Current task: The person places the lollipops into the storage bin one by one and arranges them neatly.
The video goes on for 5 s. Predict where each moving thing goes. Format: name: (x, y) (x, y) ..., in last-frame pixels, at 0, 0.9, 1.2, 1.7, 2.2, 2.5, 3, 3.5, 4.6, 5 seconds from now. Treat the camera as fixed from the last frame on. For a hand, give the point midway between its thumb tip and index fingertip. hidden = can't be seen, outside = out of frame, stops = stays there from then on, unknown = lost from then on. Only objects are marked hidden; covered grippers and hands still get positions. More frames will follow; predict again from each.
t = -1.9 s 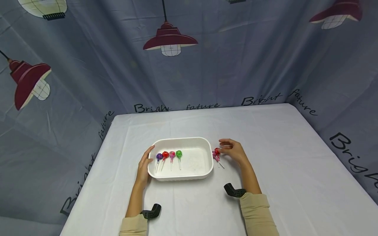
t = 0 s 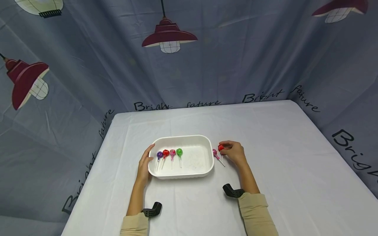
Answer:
red lollipop: (221, 148) (218, 131) (205, 132) (191, 139) (187, 148) (187, 149) (187, 152) stops
right hand: (225, 148) (222, 130) (210, 131) (195, 138) (191, 147) (191, 149) (190, 153) (189, 153) (204, 139) (221, 137)

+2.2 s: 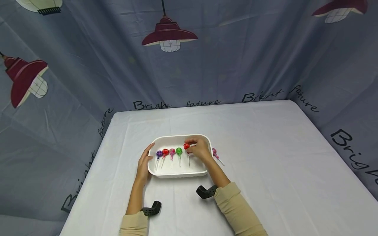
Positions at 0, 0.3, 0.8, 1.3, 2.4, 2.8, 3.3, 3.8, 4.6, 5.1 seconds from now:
pink lollipop: (214, 152) (214, 152) (214, 152) (214, 152) (214, 152) (214, 152) (214, 152) (215, 153) (217, 150) (215, 139)
right hand: (190, 147) (191, 149) (190, 152) (189, 152) (203, 138) (220, 137) (220, 151) (219, 154) (224, 150) (221, 140)

